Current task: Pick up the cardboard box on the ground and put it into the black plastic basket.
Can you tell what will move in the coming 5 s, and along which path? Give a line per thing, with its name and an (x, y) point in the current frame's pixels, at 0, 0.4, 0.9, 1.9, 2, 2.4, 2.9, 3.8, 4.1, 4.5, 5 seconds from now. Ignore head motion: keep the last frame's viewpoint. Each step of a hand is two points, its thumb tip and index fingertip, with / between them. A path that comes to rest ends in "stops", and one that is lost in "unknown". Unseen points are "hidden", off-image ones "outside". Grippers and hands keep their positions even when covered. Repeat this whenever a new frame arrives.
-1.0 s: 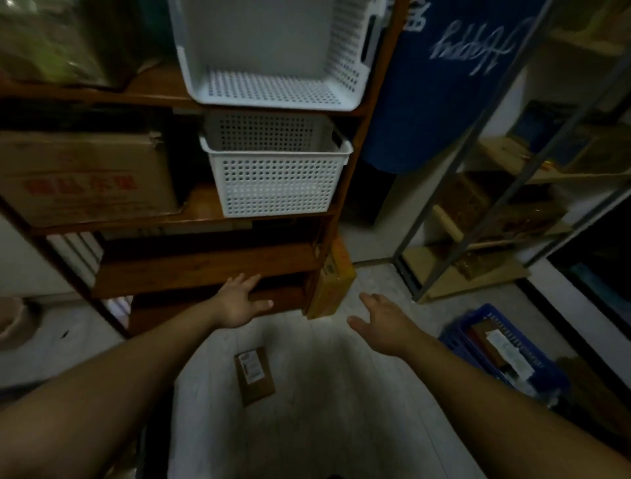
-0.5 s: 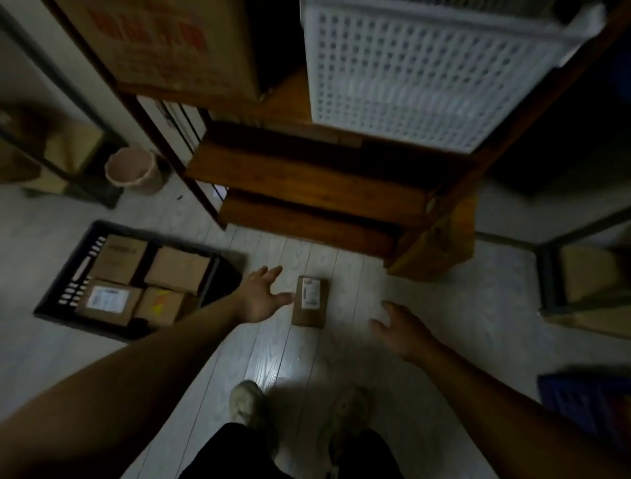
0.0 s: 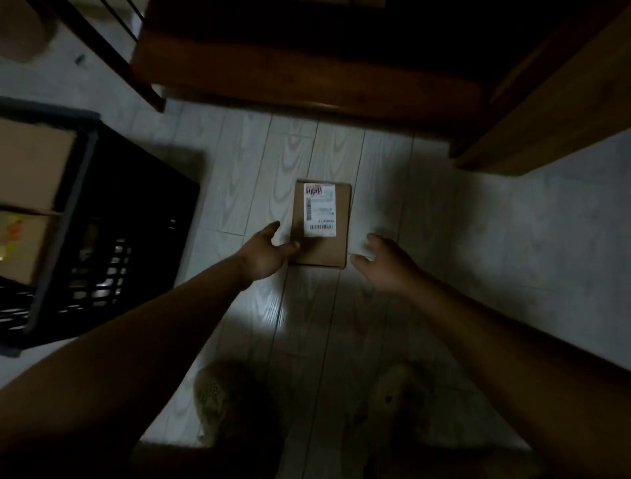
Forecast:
flat cardboard box with white shipping label: (320, 223) (323, 231) (327, 129) hidden hidden hidden hidden hidden hidden hidden outside
left hand: (298, 242)/(275, 218) (316, 247)/(310, 251) (298, 157)/(279, 116) unknown
right hand: (349, 253)/(368, 230) (322, 245)/(319, 230) (336, 144)/(362, 117) unknown

